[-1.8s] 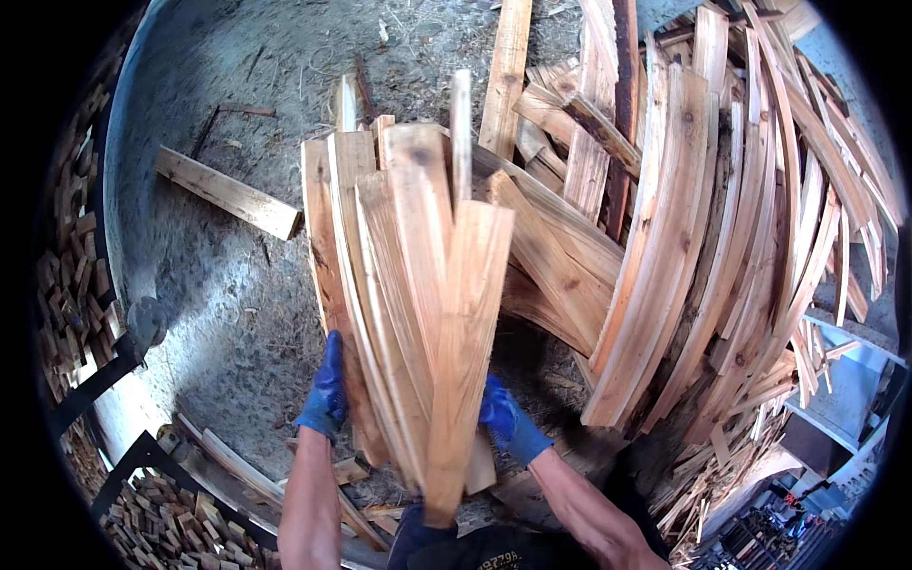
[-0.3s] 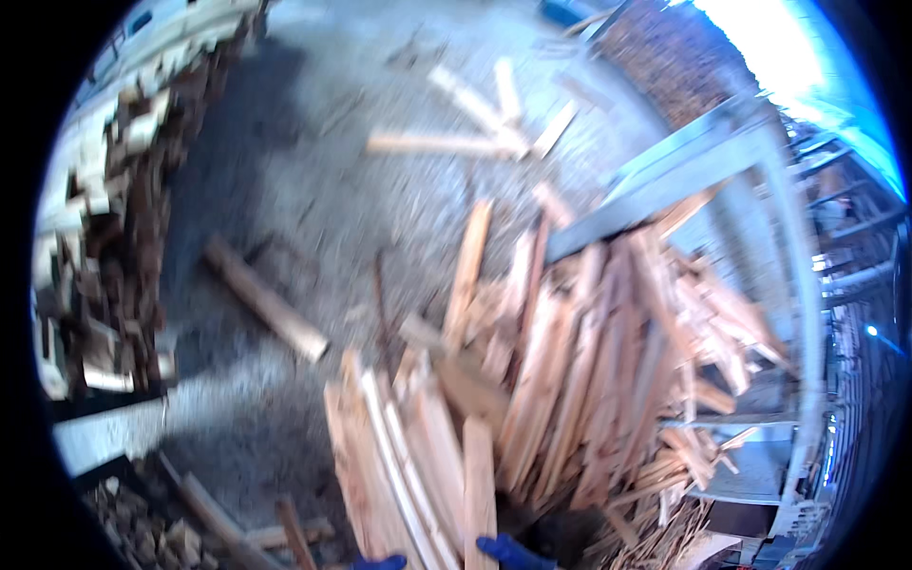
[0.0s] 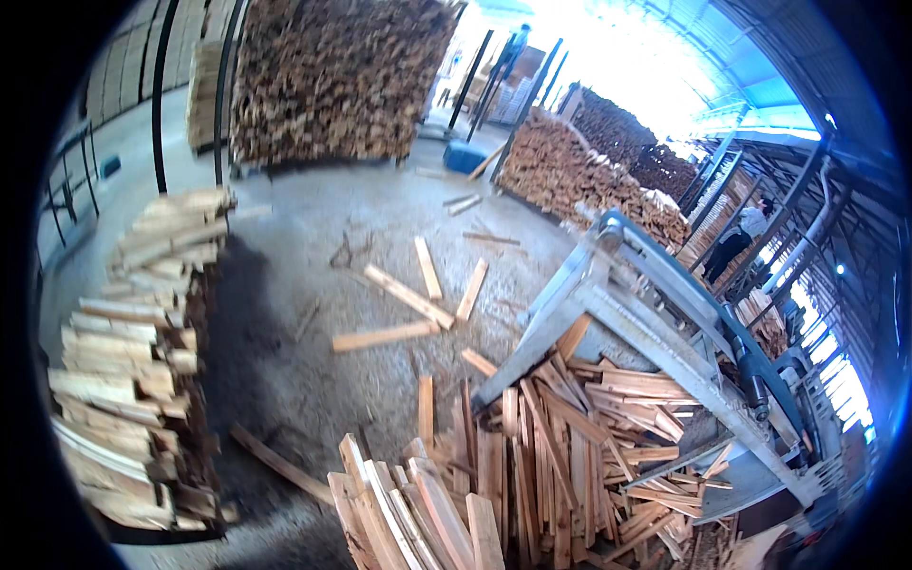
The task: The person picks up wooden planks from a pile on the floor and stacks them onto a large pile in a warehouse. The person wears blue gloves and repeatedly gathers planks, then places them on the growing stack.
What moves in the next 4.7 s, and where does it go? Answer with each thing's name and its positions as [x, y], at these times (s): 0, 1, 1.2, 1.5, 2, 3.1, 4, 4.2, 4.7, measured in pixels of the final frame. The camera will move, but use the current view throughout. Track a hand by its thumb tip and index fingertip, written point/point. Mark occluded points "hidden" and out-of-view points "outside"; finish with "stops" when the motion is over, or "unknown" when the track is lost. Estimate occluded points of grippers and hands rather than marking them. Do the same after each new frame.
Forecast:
bundle of wooden planks: [420, 534] [394, 261] [351, 224] [364, 179] [265, 145] [176, 217] [174, 213] [173, 213] [181, 213]
left hand: outside [334, 401]/[337, 388] [288, 306]/[294, 298] [293, 181]/[298, 197] [250, 137]/[241, 157] [193, 192]/[185, 212] [203, 199]/[188, 221] [203, 196]/[187, 217] [196, 193]/[187, 214]
right hand: outside [465, 423]/[450, 420] [421, 371]/[408, 367] [426, 258]/[423, 251] [316, 151]/[315, 160] [200, 180]/[197, 192] [129, 210]/[121, 208] [126, 211]/[122, 211] [135, 204]/[130, 203]

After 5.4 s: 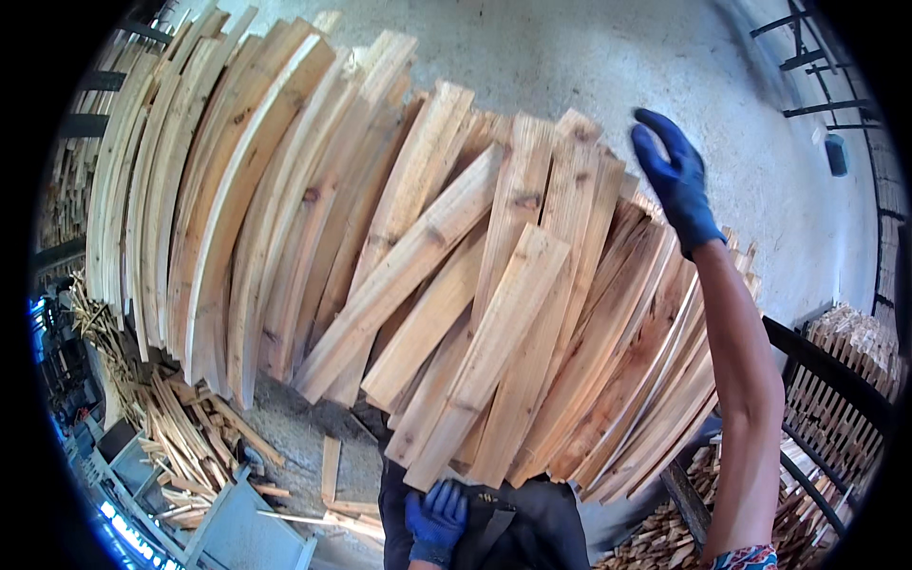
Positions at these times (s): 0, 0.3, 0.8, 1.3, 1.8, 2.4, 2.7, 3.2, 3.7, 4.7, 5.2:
small bunch of knotty planks: [506, 321] [495, 321] [458, 355] [458, 355] [458, 355] [458, 355] [458, 355] hidden hidden hidden hidden
long pale wooden plank: hidden hidden hidden hidden [158, 153] [158, 153] [158, 153] [158, 153] [158, 153] [158, 153] [180, 139]
left hand: [406, 494]/[435, 483] [449, 464]/[434, 449] [305, 420]/[324, 402] [389, 427]/[401, 417] [410, 414]/[412, 401] [220, 397]/[236, 377] [206, 370]/[229, 350] [255, 398]/[249, 386] unknown
right hand: [634, 133]/[642, 111] [525, 125]/[525, 125] [359, 255]/[357, 235] [448, 409]/[434, 379] [611, 337]/[610, 297] [404, 358]/[404, 327] [304, 82]/[326, 62] [269, 61]/[301, 53] [357, 17]/[383, 24] [456, 14]/[482, 34] [247, 2]/[268, 18]

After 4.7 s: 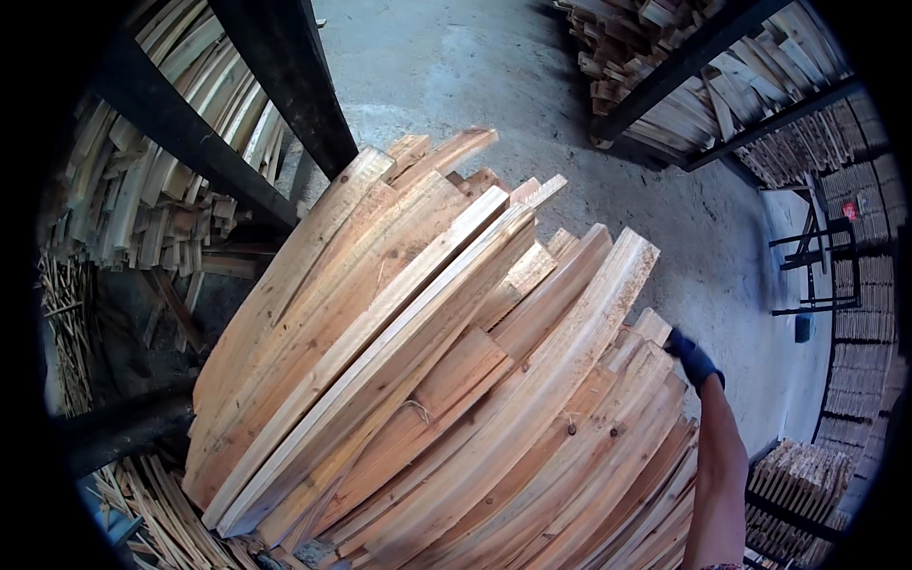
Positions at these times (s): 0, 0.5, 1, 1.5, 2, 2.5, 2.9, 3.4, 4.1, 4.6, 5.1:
long pale wooden plank: [534, 399] [517, 406] [479, 440] [479, 440] hidden hidden hidden hidden hidden hidden hidden
bunch of wide wooden planks: [306, 313] [306, 313] [306, 313] [306, 313] [295, 339] [329, 349] [333, 328] [346, 341] [306, 342] [254, 378] [267, 358]
right hand: [681, 330]/[672, 330] [564, 198]/[541, 212] [590, 173]/[565, 184] [534, 158]/[513, 174] [516, 112]/[494, 102] [469, 121]/[469, 123] [233, 363]/[269, 355] [225, 370]/[239, 361] [524, 188]/[510, 163] [541, 170]/[527, 154] [636, 228]/[621, 218]

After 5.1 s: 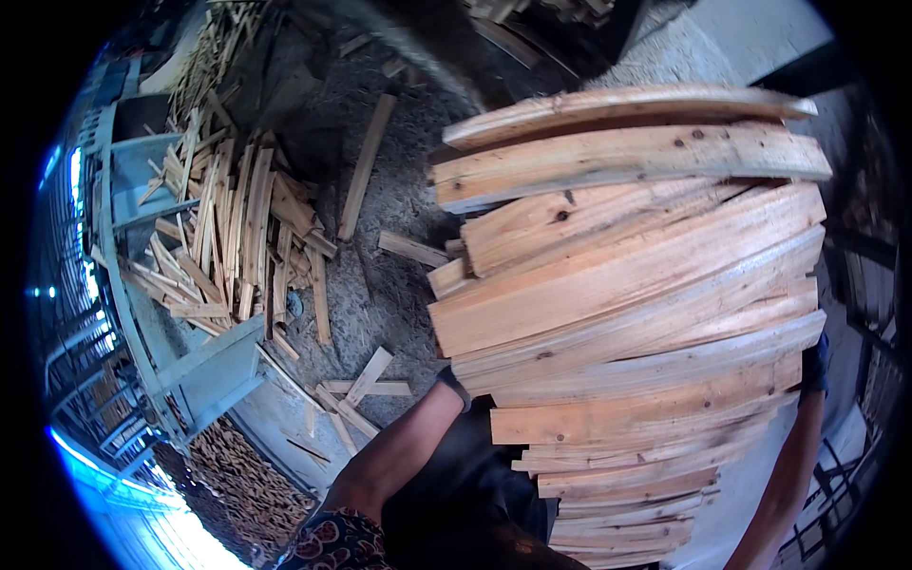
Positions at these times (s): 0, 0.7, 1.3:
left hand: [461, 264]/[482, 256] [488, 261]/[490, 229] [363, 351]/[374, 346]
right hand: [815, 322]/[811, 306] [834, 300]/[838, 275] [410, 386]/[428, 360]

